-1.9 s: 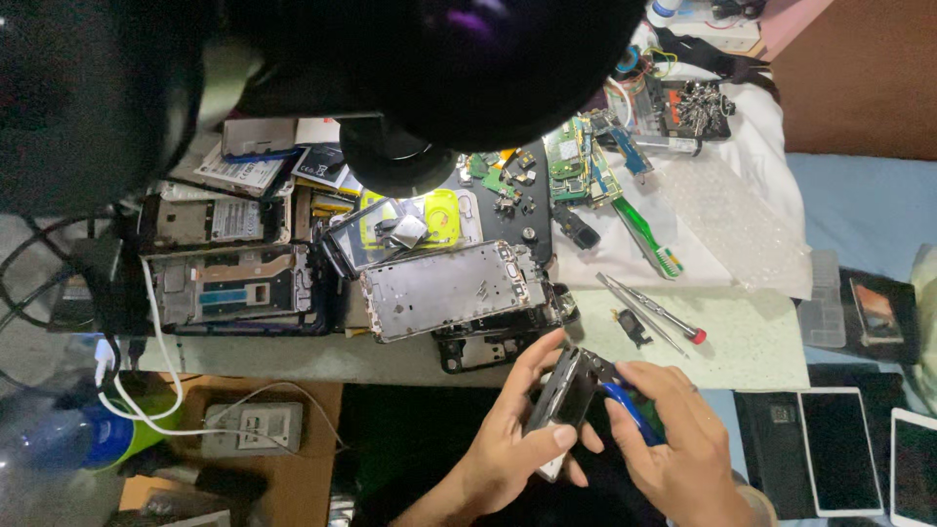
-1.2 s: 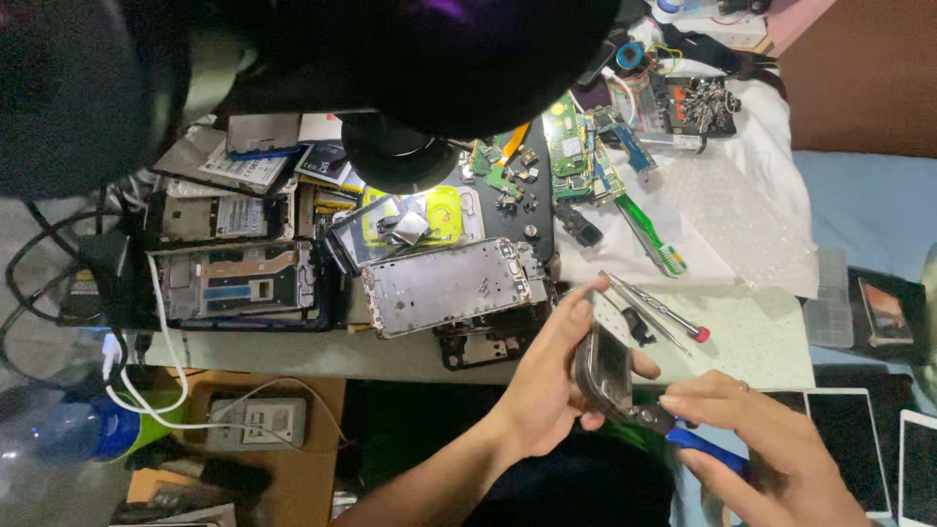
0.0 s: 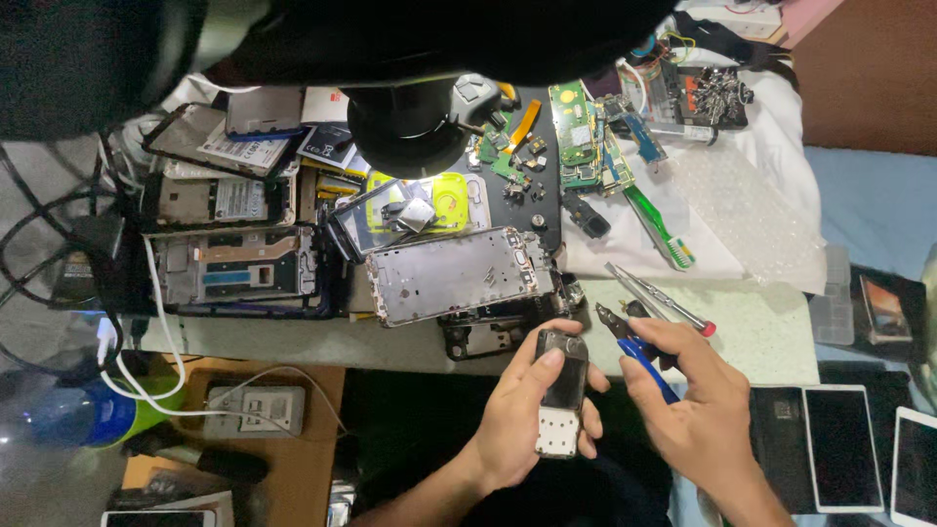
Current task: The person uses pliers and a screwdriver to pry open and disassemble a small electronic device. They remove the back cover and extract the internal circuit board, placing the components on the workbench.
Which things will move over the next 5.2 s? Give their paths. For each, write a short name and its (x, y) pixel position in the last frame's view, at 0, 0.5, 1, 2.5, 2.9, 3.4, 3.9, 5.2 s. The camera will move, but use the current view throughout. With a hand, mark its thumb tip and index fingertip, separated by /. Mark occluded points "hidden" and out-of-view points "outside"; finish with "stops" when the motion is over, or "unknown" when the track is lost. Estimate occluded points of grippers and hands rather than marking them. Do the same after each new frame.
blue-handled cutting pliers: (638, 351) (568, 334) (491, 291) (494, 243) (573, 253) (690, 336) (754, 289) (769, 292)
black phone back housing: (559, 395) (531, 411) (534, 405) (532, 393) (522, 393) (566, 392) (604, 357) (610, 348)
phone circuit board with screen and keypad: (559, 394) (531, 410) (534, 403) (532, 392) (522, 391) (566, 391) (604, 355) (610, 346)
left hand: (553, 351)/(578, 327) (523, 373)/(539, 338) (527, 363)/(547, 330) (522, 352)/(538, 324) (500, 337)/(537, 320) (546, 334)/(582, 344) (577, 300)/(633, 301) (591, 302)/(638, 282)
right hand: (630, 363)/(641, 326) (573, 344)/(574, 300) (508, 304)/(501, 254) (532, 278)/(500, 250) (594, 276)/(578, 214) (677, 340)/(692, 314) (735, 293)/(757, 284) (632, 334)/(648, 303)

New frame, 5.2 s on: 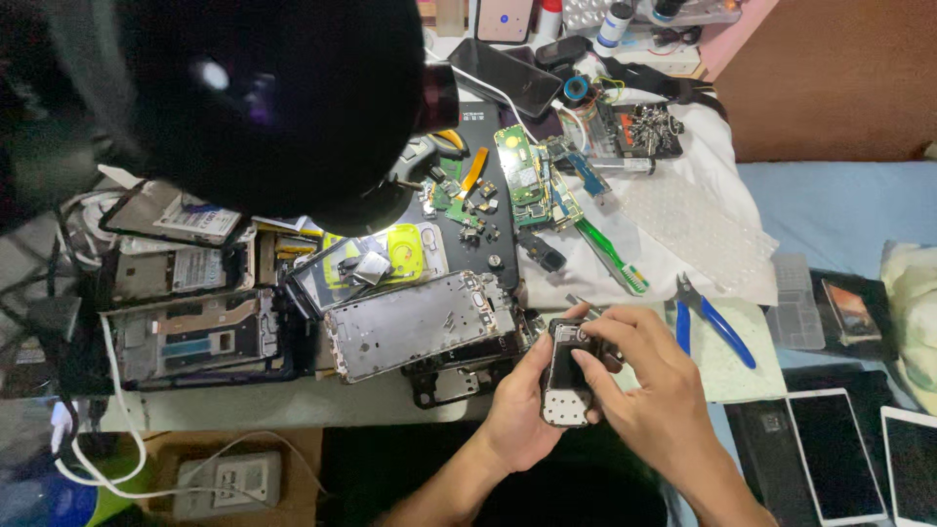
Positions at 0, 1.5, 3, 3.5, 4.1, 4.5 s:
slim silver pry tool: (580, 305) (580, 305) (688, 389) (681, 367) (671, 392) (665, 368)
right hand: (581, 360)/(592, 328) (670, 321)/(671, 312) (669, 404)/(689, 389) (667, 380)/(677, 366) (657, 391)/(666, 378) (665, 364)/(663, 358)

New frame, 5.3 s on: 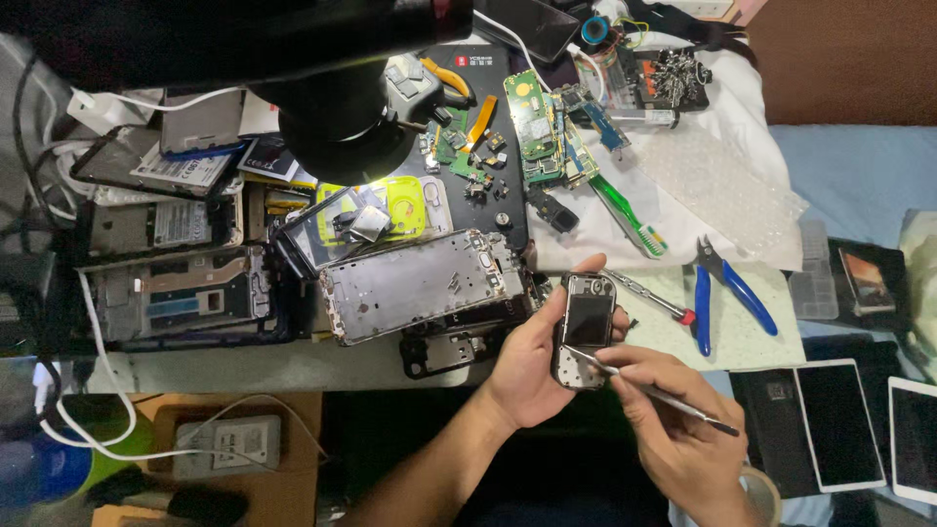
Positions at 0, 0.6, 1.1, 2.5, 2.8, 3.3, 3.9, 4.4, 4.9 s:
black phone back housing: (584, 331) (584, 356) (589, 348) (592, 339) (596, 338) (599, 333) (609, 342) (608, 336) (609, 350)
phone circuit board with screen and keypad: (586, 329) (587, 354) (592, 346) (607, 340) (611, 339) (610, 331) (618, 337) (621, 330) (625, 332)
slim silver pry tool: (653, 391) (612, 294) (574, 263) (648, 282) (637, 283) (672, 294) stops
left hand: (552, 287)/(599, 259) (577, 298)/(619, 313) (542, 271)/(625, 304) (622, 344)/(602, 280) (628, 343)/(599, 279) (615, 323)/(596, 272) (632, 349)/(603, 277) (627, 328)/(600, 267) (613, 330)/(589, 270)
right hand: (623, 385)/(628, 366) (595, 315)/(583, 309) (566, 276)/(550, 264) (652, 314)/(652, 279) (645, 310)/(647, 291) (627, 399)/(642, 343) (668, 374)/(667, 349) (663, 370)/(669, 345) (674, 399)/(672, 358)

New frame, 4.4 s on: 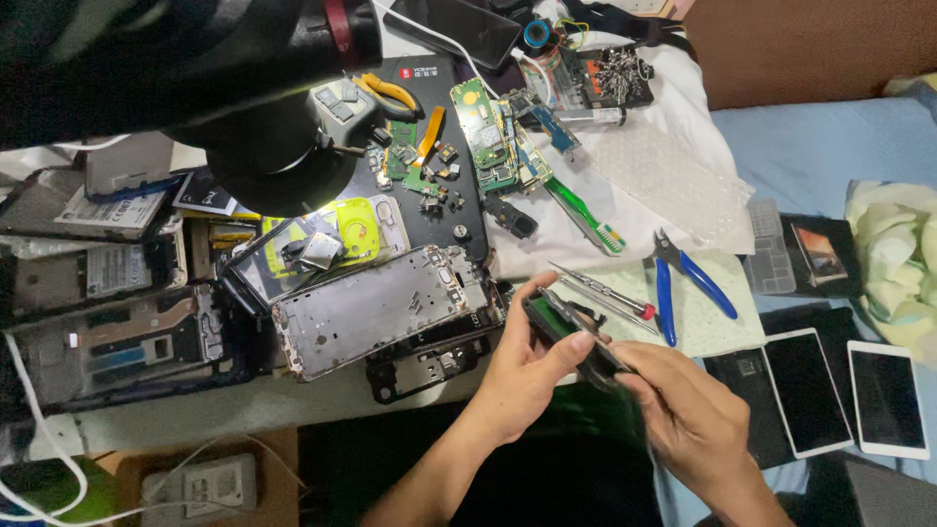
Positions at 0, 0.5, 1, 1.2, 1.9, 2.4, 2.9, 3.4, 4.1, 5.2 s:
black phone back housing: (568, 343) (571, 356) (562, 342) (556, 345) (551, 340) (554, 340) (555, 339) (552, 341) (557, 342) (547, 409)
phone circuit board with screen and keypad: (580, 335) (585, 336) (593, 315) (598, 312) (626, 270) (646, 270) (640, 278) (628, 284) (624, 288) (616, 297)
left hand: (585, 334)/(556, 273) (574, 335)/(547, 276) (540, 314)/(545, 267) (540, 313)/(545, 265) (528, 302)/(556, 265) (526, 295)/(574, 272) (522, 293)/(573, 271) (521, 292)/(565, 267) (525, 295)/(568, 271) (539, 386)/(545, 375)
right hand: (624, 372)/(626, 347) (636, 401)/(629, 361) (641, 357)/(644, 330) (651, 336)/(650, 313) (689, 284)/(668, 273) (706, 304)/(693, 287) (698, 312)/(680, 291) (692, 326)/(682, 314) (674, 325)/(681, 279) (650, 325)/(655, 307)

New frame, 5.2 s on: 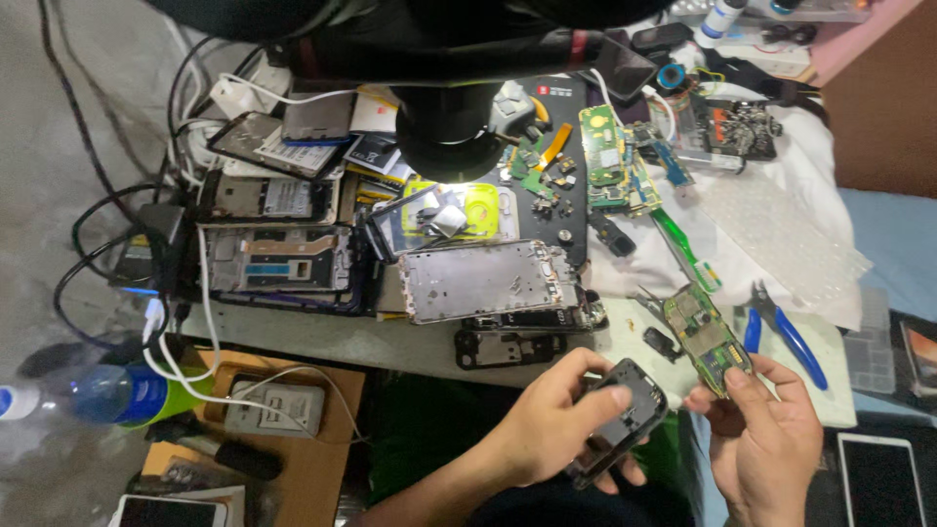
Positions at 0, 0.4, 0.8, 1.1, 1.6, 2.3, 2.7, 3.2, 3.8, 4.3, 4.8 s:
black phone back housing: (616, 422) (477, 255) (487, 251) (489, 254) (484, 270) (464, 276) stops
phone circuit board with screen and keypad: (706, 340) (685, 346) (667, 343) (663, 339) (659, 337) (645, 359) (625, 370) (635, 364) (615, 386) (623, 410) (618, 411)
slim silver pry tool: (651, 309) (651, 309) (651, 309) (651, 309) (651, 309) (651, 309) (651, 309) (651, 309) (651, 309) (720, 315) (770, 338)
left hand: (622, 391)/(627, 385) (491, 252)/(475, 225) (498, 249)/(484, 220) (498, 254)/(480, 218) (510, 266)/(492, 223) (634, 383)/(654, 358) (614, 383)/(635, 357) (624, 398)/(632, 351) (604, 406)/(611, 352) (637, 446)/(611, 362) (631, 444)/(609, 363)
right hand: (737, 375)/(745, 360) (719, 377)/(728, 360) (704, 373)/(713, 353) (699, 369)/(708, 349) (696, 370)/(706, 349) (690, 397)/(688, 383) (665, 395)/(679, 383) (652, 376)/(670, 358) (705, 362)/(699, 345) (699, 351)/(704, 338) (741, 356)/(760, 340)

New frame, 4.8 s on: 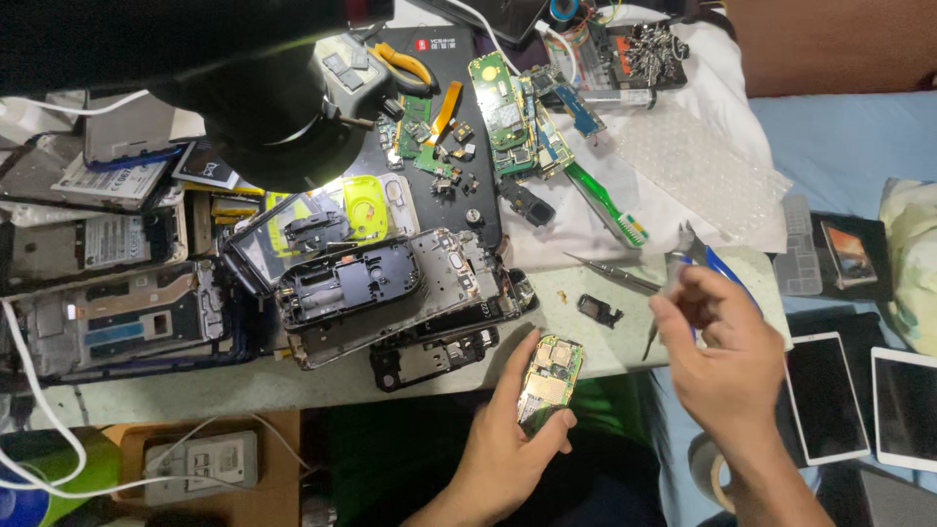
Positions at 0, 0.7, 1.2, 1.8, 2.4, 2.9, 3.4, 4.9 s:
phone circuit board with screen and keypad: (549, 384) (544, 382) (543, 383) (522, 380) stops
slim silver pry tool: (663, 307) (659, 357) (633, 362) (589, 359) (562, 395) (551, 367) (556, 315) (577, 406)
left hand: (566, 416)/(533, 334) (552, 400)/(530, 334) (550, 398)/(538, 341) (529, 397)/(512, 344) stops
right hand: (658, 301)/(674, 281) (642, 373)/(621, 342) (608, 371)/(606, 360) (573, 367)/(567, 352) (554, 371)/(554, 361) (559, 363)/(553, 353) (562, 337)/(558, 331) (572, 383)/(575, 366)

